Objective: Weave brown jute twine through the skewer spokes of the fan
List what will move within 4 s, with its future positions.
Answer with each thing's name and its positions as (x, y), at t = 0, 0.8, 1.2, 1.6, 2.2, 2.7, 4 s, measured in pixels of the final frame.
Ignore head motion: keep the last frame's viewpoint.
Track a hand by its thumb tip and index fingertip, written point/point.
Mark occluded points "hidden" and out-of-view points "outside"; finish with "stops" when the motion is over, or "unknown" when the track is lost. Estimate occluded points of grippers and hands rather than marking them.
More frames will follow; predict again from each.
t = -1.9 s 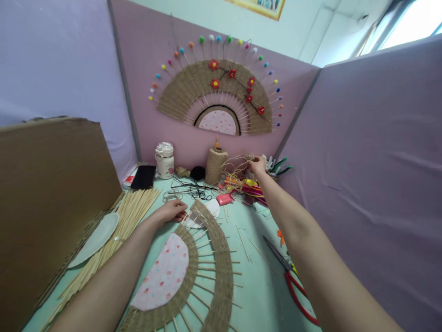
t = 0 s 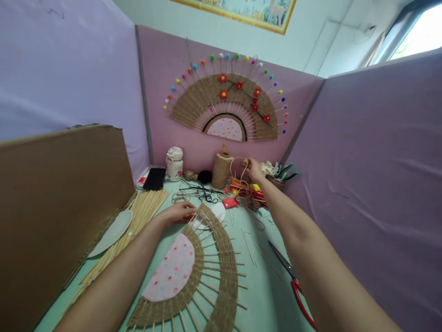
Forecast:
small ball of brown jute twine: (245, 163) (251, 162) (254, 162) (259, 161) (240, 191) (227, 191) (181, 182)
left hand: (199, 210)/(196, 211) (200, 209)/(197, 212) (200, 210)/(197, 211) (204, 201)/(199, 199) (238, 185)/(241, 188) (226, 183)/(233, 185) (181, 175)/(187, 177)
right hand: (249, 167)/(248, 158) (241, 179)/(243, 176) (252, 165)/(255, 158) (256, 168)/(257, 155) (243, 198)/(239, 181) (300, 162)/(279, 172) outside

